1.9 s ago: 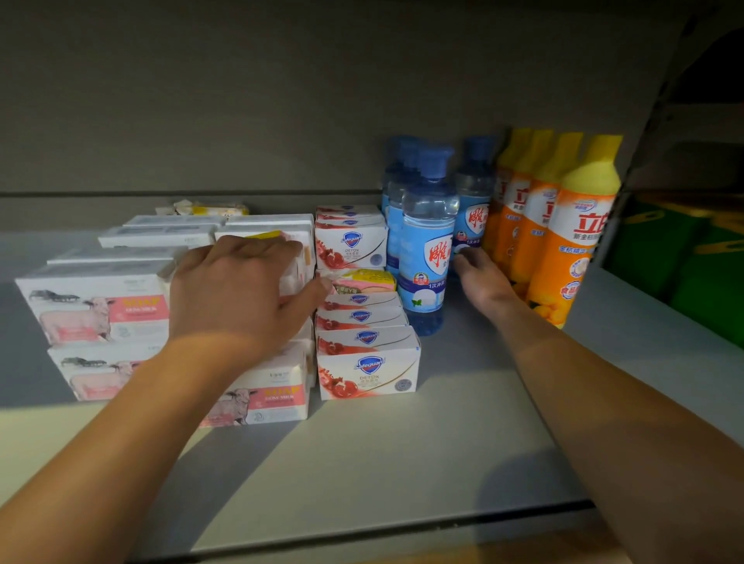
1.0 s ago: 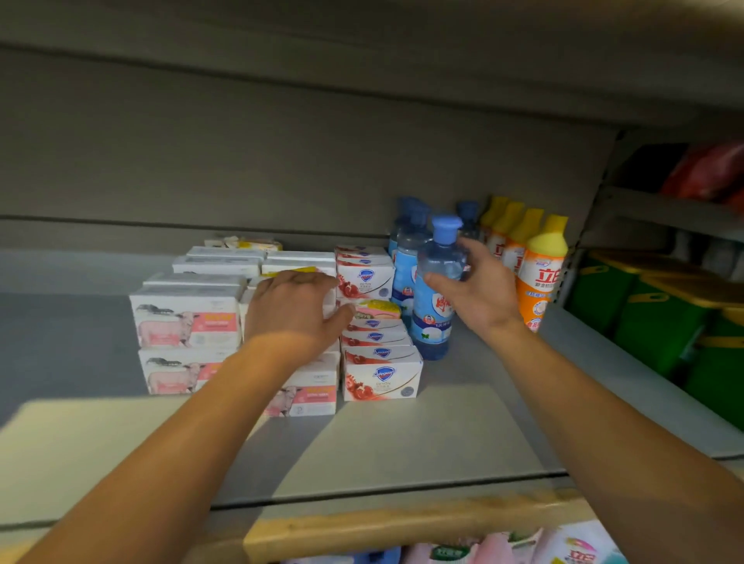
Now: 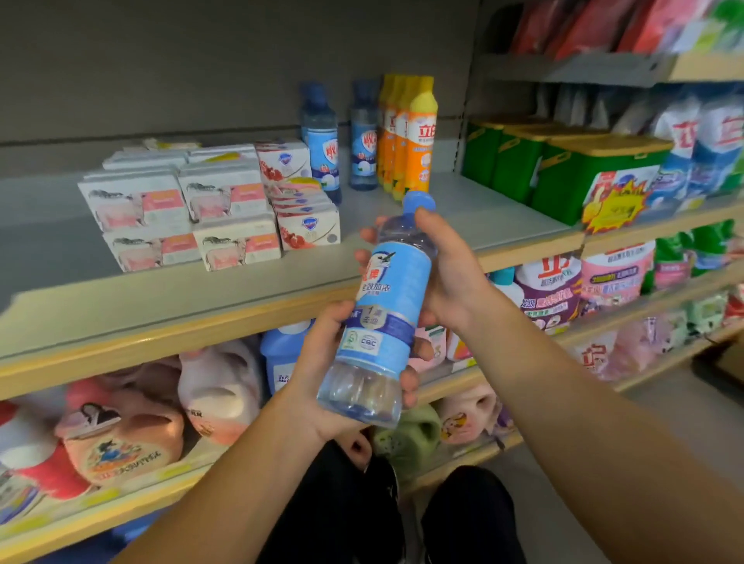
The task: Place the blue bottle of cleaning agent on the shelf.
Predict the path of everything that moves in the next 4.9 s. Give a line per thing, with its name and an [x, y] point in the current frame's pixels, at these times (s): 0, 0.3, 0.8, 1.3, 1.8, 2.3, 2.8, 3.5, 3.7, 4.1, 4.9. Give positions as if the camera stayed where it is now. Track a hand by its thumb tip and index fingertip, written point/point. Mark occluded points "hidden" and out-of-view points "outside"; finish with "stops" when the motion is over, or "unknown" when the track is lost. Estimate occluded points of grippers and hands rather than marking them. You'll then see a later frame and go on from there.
blue detergent bottle: [384, 312] [399, 300] [363, 323] [386, 294] [400, 294] [404, 203] [405, 178] [375, 153] [373, 149] [368, 144] [368, 134]
left hand: [375, 306]/[436, 324] [395, 338]/[392, 315] [355, 338]/[415, 346] [383, 321]/[386, 314] [394, 290]/[408, 305] [380, 255]/[377, 233] [354, 269]/[339, 273] [352, 273]/[343, 253] [343, 274]/[341, 255] [337, 274]/[338, 256] [337, 271]/[337, 252]
right hand: [404, 215]/[374, 232] [388, 228]/[401, 239] [398, 256]/[380, 259] [388, 232]/[395, 242] [400, 221]/[407, 251] [387, 170]/[405, 140] [388, 192]/[421, 151] [371, 204]/[386, 192] [363, 208]/[367, 187] [358, 201]/[364, 178] [308, 128]/[326, 115]

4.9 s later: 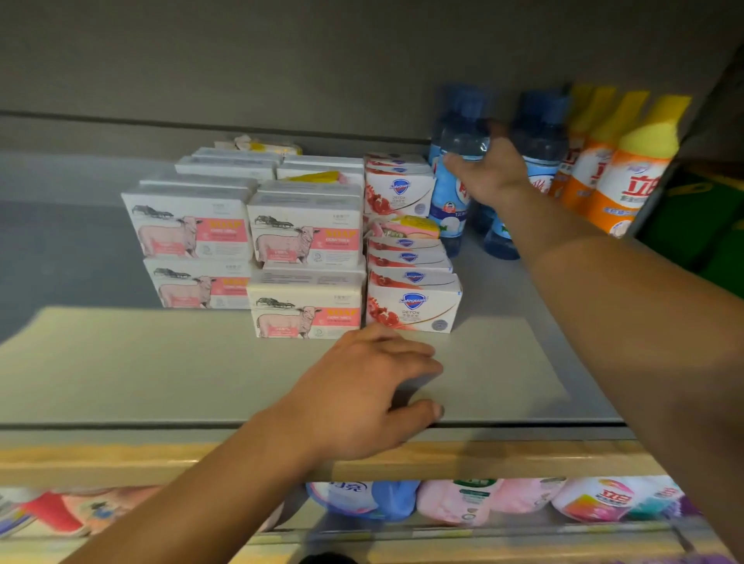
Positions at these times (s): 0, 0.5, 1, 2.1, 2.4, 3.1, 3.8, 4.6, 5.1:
blue detergent bottle: [458, 174] [528, 224] [650, 421] [568, 495] [540, 551] [544, 504] [613, 285] [574, 245] [550, 204]
left hand: [442, 407]/[447, 361] [443, 408]/[447, 364] [667, 514]/[628, 424] outside/[536, 474] outside/[555, 532] outside/[569, 521] [452, 377]/[451, 354] [447, 407]/[431, 361] [446, 404]/[434, 361]
right hand: [445, 151]/[474, 134] [512, 204]/[565, 139] [729, 295]/[708, 260] [594, 394]/[612, 323] [618, 368]/[594, 355] [559, 363]/[570, 365] [628, 273]/[685, 193] [528, 333]/[529, 305] [510, 285]/[525, 253]

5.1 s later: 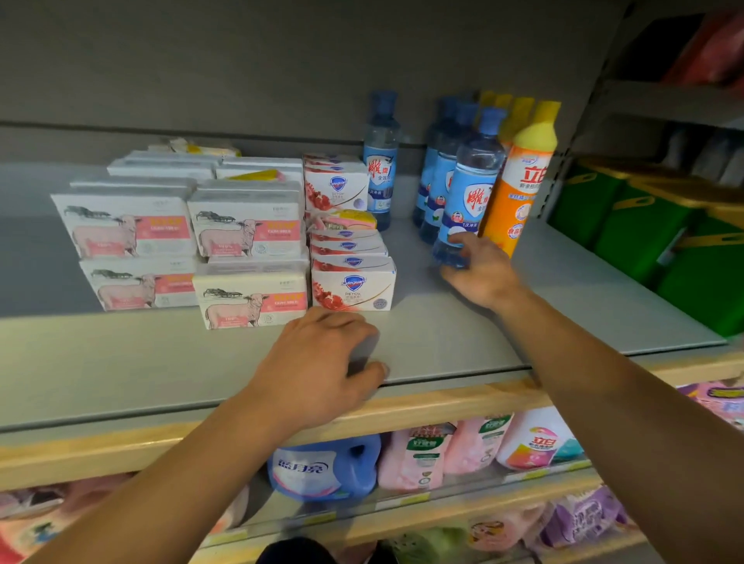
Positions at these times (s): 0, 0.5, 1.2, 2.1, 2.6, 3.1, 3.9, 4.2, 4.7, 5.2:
blue detergent bottle: [379, 163] [379, 163] [378, 154] [431, 146] [474, 332] [456, 439] [487, 437] [524, 348] [505, 271] [509, 245]
left hand: [385, 366]/[376, 335] [368, 341]/[370, 309] [296, 176]/[278, 174] [319, 162]/[310, 151] [458, 339]/[463, 324] [468, 383]/[509, 403] [464, 401]/[504, 397] [522, 385]/[473, 319] [495, 304]/[476, 260] [497, 274]/[479, 239]
right hand: [441, 266]/[452, 238] [435, 260]/[441, 237] [375, 155]/[394, 145] [418, 111]/[462, 67] [477, 170]/[453, 196] [463, 258]/[434, 275] [511, 215]/[478, 243] [487, 205]/[506, 214] [560, 331]/[565, 310] [554, 333]/[549, 312]

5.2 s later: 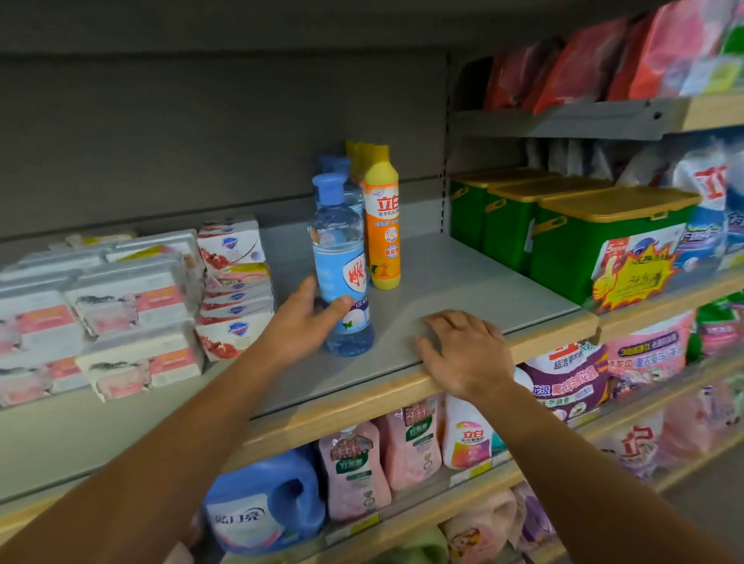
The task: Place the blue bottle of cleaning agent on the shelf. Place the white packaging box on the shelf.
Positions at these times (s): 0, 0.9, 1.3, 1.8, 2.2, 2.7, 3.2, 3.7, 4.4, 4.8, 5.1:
blue detergent bottle: [342, 270] [357, 240] stops
white pomegranate soap box: [236, 333] [236, 333] [236, 333] [236, 333] [237, 332] [207, 369] [191, 371] [234, 350] [293, 248] [302, 268] [301, 270]
left hand: [350, 295]/[336, 268] [361, 253]/[345, 242] [361, 255]/[346, 245] [231, 384]/[235, 363] [175, 371]/[182, 365] [184, 379]/[181, 338] [136, 347]/[175, 368] [222, 350]/[207, 330] [284, 249]/[277, 227] [291, 263]/[280, 254] [307, 260]/[302, 247]
right hand: [419, 333]/[424, 316] [421, 337]/[425, 317] [419, 337]/[424, 316] [390, 338]/[390, 321] [248, 347]/[251, 299] [231, 351]/[223, 339] [226, 359]/[227, 332] [260, 353]/[250, 306] [351, 286]/[372, 260] [357, 284]/[374, 265] [357, 285]/[372, 267]

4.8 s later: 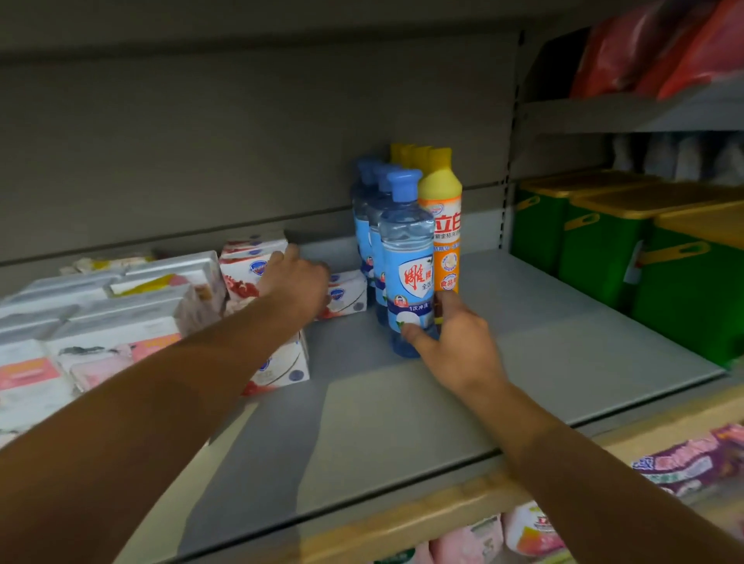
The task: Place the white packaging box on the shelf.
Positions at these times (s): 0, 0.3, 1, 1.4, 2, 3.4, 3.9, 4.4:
white pomegranate soap box: [337, 295] [336, 297] [333, 275] [333, 272] [333, 272] [320, 268] stops
white pomegranate soap box: [279, 365] [279, 365] [279, 365] [279, 365] [279, 365] [271, 388] [254, 427] [232, 433]
left hand: [324, 291]/[313, 278] [344, 287]/[338, 270] [332, 265]/[333, 254] [338, 266]/[334, 259] [341, 265]/[344, 251] [170, 426]/[184, 400] [202, 459]/[206, 396] [154, 406]/[188, 457]
right hand: [406, 324]/[427, 298] [406, 326]/[425, 301] [405, 329]/[420, 302] [407, 328]/[420, 303] [406, 328]/[419, 303] [295, 381]/[296, 359] [265, 427]/[263, 396] [249, 436]/[262, 397]

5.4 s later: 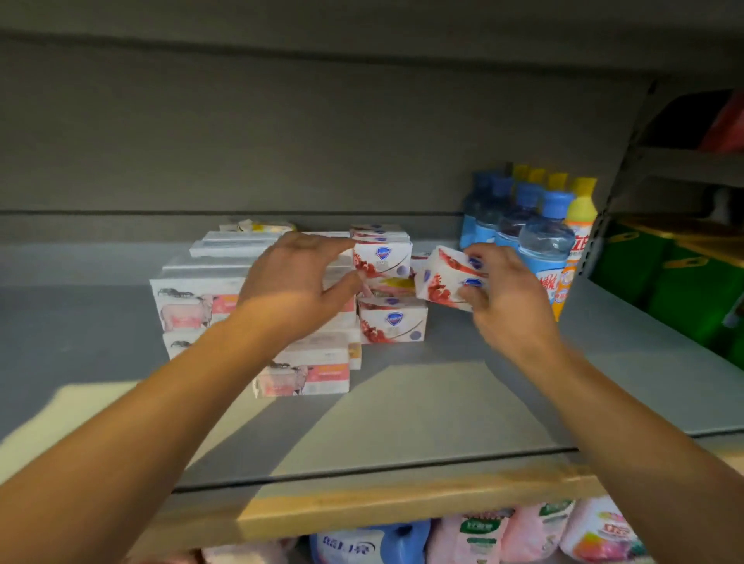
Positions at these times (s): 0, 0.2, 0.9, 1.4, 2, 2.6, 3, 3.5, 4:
white pomegranate soap box: [458, 279] [447, 272] [438, 285] [431, 275] stops
white pomegranate soap box: [393, 321] [393, 321] [393, 321] [393, 321] [393, 321] [390, 321] [413, 333] [420, 392] [416, 389]
left hand: [362, 270]/[348, 239] [361, 264]/[340, 254] [359, 271]/[339, 256] [359, 270]/[339, 252] [357, 269]/[341, 250] [357, 273]/[335, 260] [353, 263]/[337, 251] [392, 377]/[398, 361] [362, 342]/[384, 383]
right hand: [463, 287]/[467, 252] [457, 278]/[460, 247] [443, 287]/[437, 267] [422, 271]/[421, 268] [425, 277]/[439, 260] [400, 308]/[408, 294] [427, 326]/[432, 303] [439, 371]/[441, 352] [453, 384]/[438, 372]

